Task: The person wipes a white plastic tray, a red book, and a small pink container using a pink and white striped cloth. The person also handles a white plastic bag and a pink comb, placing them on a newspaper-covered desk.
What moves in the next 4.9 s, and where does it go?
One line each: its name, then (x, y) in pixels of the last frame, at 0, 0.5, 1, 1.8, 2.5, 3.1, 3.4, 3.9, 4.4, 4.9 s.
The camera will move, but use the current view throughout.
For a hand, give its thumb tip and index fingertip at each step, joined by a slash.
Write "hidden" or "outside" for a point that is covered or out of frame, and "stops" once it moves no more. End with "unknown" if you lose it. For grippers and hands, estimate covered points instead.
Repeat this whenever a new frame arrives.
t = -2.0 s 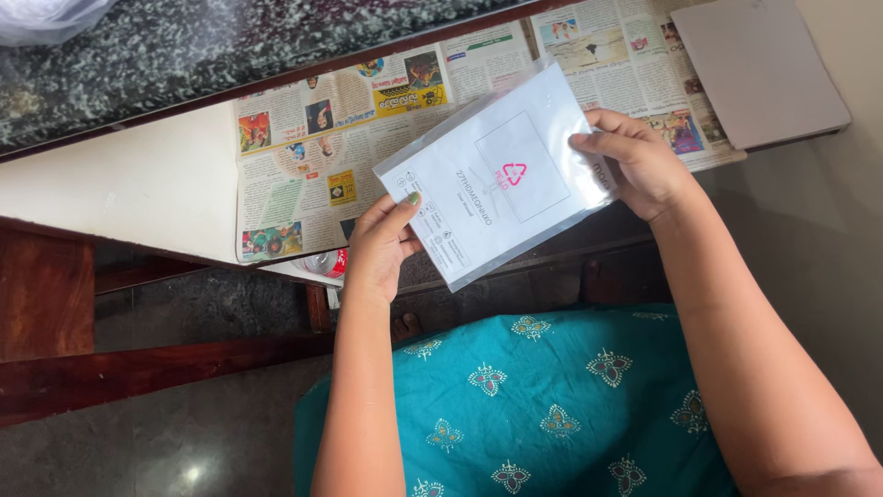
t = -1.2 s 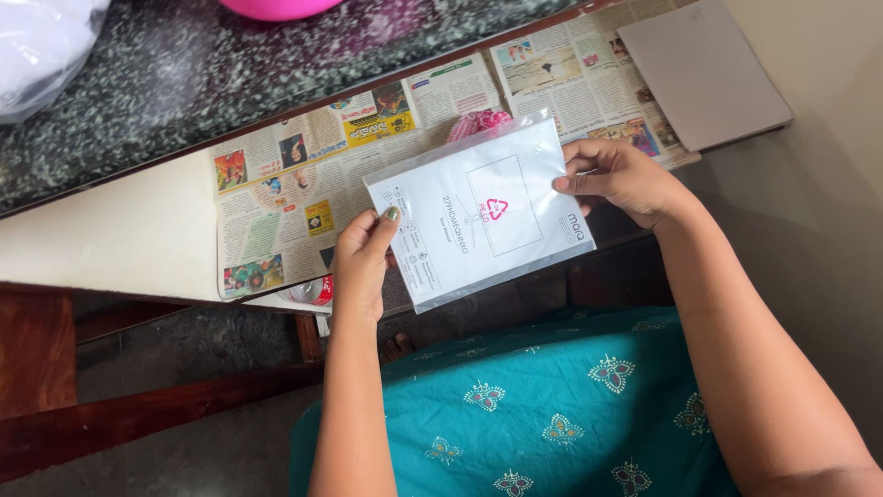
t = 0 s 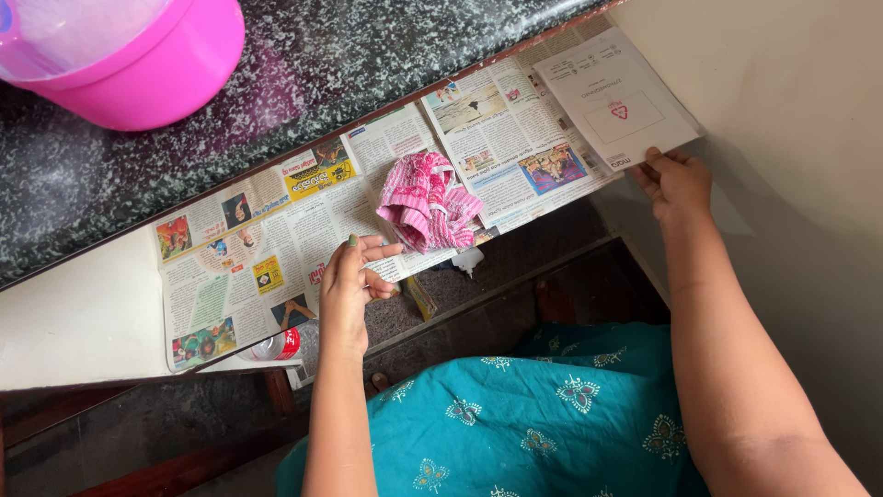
pink and white striped cloth: (429, 202) (429, 202) (429, 202) (429, 202) (429, 202) (429, 202) (429, 202) (429, 202) (429, 202) (391, 201)
folded newspaper: hidden hidden hidden outside outside outside (254, 379) (340, 343) (339, 270) (336, 269)
left hand: (351, 240)/(379, 242) (359, 245)/(385, 243) (354, 245)/(376, 243) (224, 405)/(311, 310) (248, 356)/(281, 310) (205, 419)/(249, 329) (155, 441)/(200, 341) (229, 385)/(285, 306) (292, 303)/(321, 273) (294, 313)/(308, 293)
right hand: (653, 150)/(660, 154) (672, 142)/(670, 146) (497, 180)/(502, 166) (325, 433)/(302, 361) outside (134, 474)/(17, 486) outside outside (322, 366)/(324, 355) (423, 239)/(395, 189)

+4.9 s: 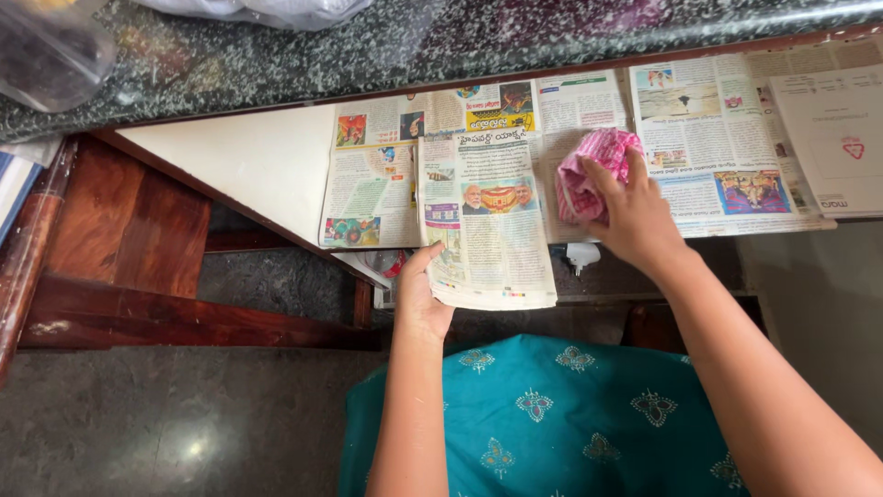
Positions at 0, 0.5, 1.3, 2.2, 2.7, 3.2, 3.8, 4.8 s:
pink and white striped cloth: (596, 173) (428, 261) (479, 160) (603, 268) (506, 303) (535, 206) (428, 279) (474, 168)
folded newspaper: (486, 218) (487, 220) (479, 251) (443, 227) (422, 244) (462, 188) (469, 212) (439, 253)
left hand: (436, 244)/(451, 230) (412, 261)/(434, 242) (437, 300)/(438, 270) (400, 281)/(370, 226) (385, 284)/(350, 224) (440, 283)/(422, 231) (387, 271)/(411, 256) (418, 313)/(401, 283)
right hand: (586, 222)/(584, 162) (447, 310)/(433, 270) (465, 206)/(474, 168) (604, 221)/(588, 220) (529, 242)/(501, 238) (514, 219)/(510, 175) (446, 294)/(418, 256) (452, 201)/(462, 175)

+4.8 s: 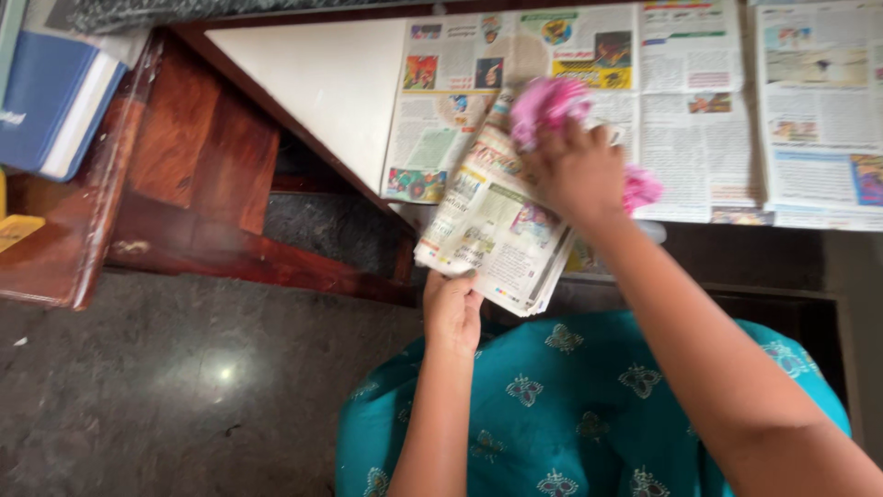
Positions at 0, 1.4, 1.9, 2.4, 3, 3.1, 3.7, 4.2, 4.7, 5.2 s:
pink and white striped cloth: (563, 121) (558, 226) (763, 158) (814, 109) (848, 139) stops
folded newspaper: (504, 214) (582, 168) (596, 173) (587, 167) (473, 114) (478, 111) (477, 87) (475, 77) (463, 72) (453, 91)
left hand: (474, 275)/(458, 242) (530, 254)/(530, 236) (523, 248)/(535, 227) (539, 253)/(543, 241) (473, 166)/(472, 165) (488, 155)/(485, 150) (492, 130)/(441, 146) (459, 108)/(458, 102) (436, 81)/(432, 62) (459, 106)/(442, 90)
right hand: (529, 158)/(543, 129) (578, 266)/(571, 247) (806, 122)/(826, 100) (744, 188)/(779, 132) (767, 135)/(774, 107) (753, 136)/(760, 109) (712, 161)/(702, 138) (708, 171)/(695, 149) (753, 184)/(743, 162) (741, 197)/(732, 172)

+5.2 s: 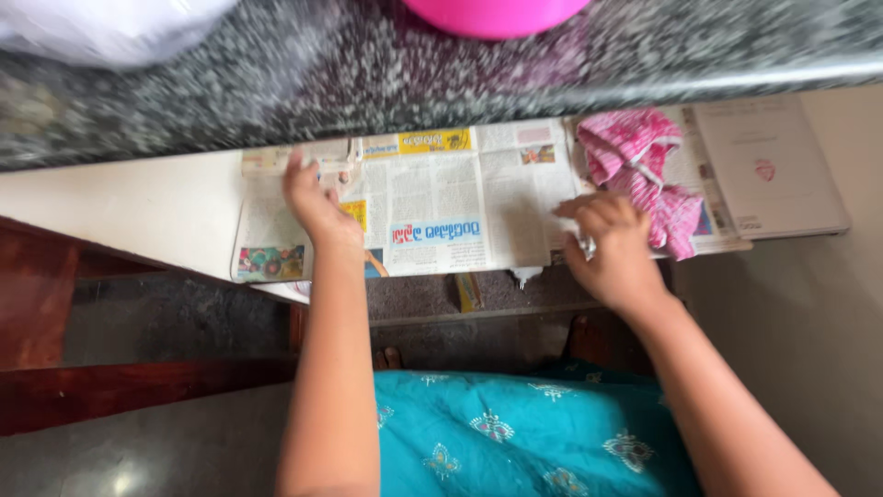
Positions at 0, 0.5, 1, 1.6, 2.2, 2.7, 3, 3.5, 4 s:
folded newspaper: (301, 159) (312, 130) stops
folded red printed shopping bag: hidden outside outside outside outside hidden outside (512, 374) (448, 308)
left hand: (315, 170)/(298, 153) (374, 275)/(383, 252) outside/(693, 415) (379, 313)/(362, 287) (404, 313)/(396, 290) (478, 384)/(501, 354) (271, 392)/(438, 353) (425, 377)/(444, 336) (395, 331)/(407, 302)
right hand: (574, 241)/(562, 219) (515, 443)/(533, 395) (651, 492)/(730, 403) unknown

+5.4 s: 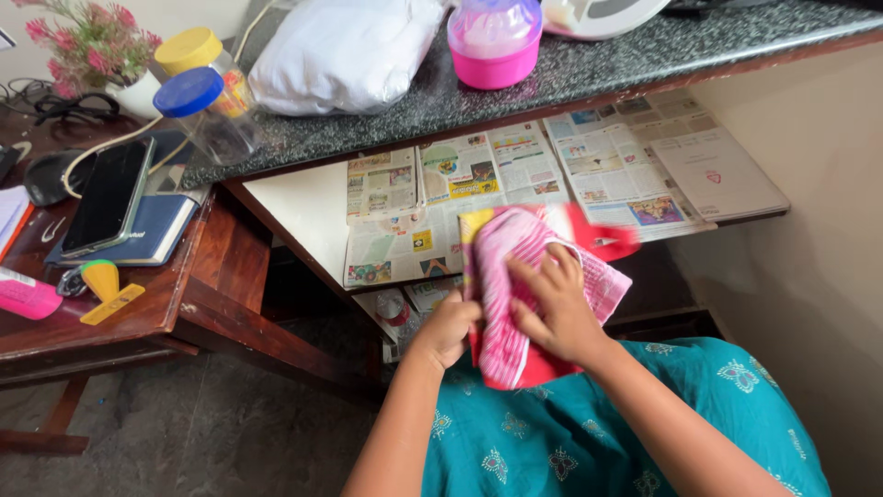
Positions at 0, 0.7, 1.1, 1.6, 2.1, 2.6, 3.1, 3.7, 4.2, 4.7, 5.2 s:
pink and white striped cloth: (535, 283) (548, 291) (617, 282) (515, 312) (600, 308) (543, 325) (590, 288) (593, 347) (597, 409) (599, 369) (654, 307)
folded red printed shopping bag: (531, 290) (541, 347) (537, 274) (508, 259) (530, 229) (542, 249) (498, 260) (638, 322) (526, 259) (526, 314) (524, 312)
left hand: (489, 304)/(500, 282) (502, 334)/(521, 324) (483, 287)/(459, 247) (478, 275)/(499, 271) (498, 291)/(534, 272) (477, 295)/(518, 272) (476, 308)/(485, 267) outside/(642, 344) (429, 365)/(489, 300) (428, 383)/(493, 304) (495, 353)/(507, 311)
right hand: (513, 308)/(511, 259) (535, 332)/(535, 253) (594, 278)/(610, 234) (521, 353)/(511, 311) (532, 354)/(526, 299) (511, 341)/(529, 282) (590, 308)/(611, 257) (642, 307)/(590, 261) (520, 430)/(525, 368) (546, 374)/(559, 290) (641, 306)/(661, 247)

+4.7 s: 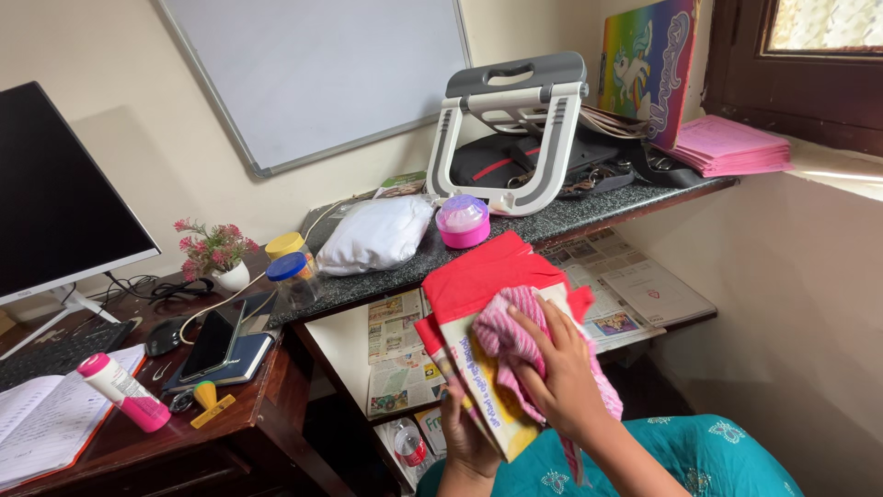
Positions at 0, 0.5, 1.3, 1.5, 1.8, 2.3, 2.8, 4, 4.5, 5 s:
pink and white striped cloth: (535, 348) (573, 330) (621, 280) (550, 310) (572, 364) (570, 385) (573, 395) (520, 254) (517, 253) (533, 308)
folded red printed shopping bag: (497, 331) (503, 349) (529, 360) (503, 362) (517, 372) (484, 332) (488, 346) (396, 154) (422, 235) (435, 218)
left hand: (447, 390)/(485, 348) (492, 387)/(498, 365) (500, 388)/(506, 363) (503, 389)/(505, 362) (506, 394)/(510, 366) (499, 381)/(521, 346) (517, 402)/(545, 373) (444, 247)/(438, 224) (445, 298)/(467, 257) (428, 301)/(475, 264)
right hand: (515, 369)/(511, 314) (573, 338)/(572, 299) (620, 310)/(622, 268) (553, 354)/(556, 310) (558, 363)/(558, 330) (583, 332)/(565, 330) (557, 387)/(558, 352) (509, 309)/(538, 226) (494, 267)/(504, 215) (477, 348)/(481, 275)

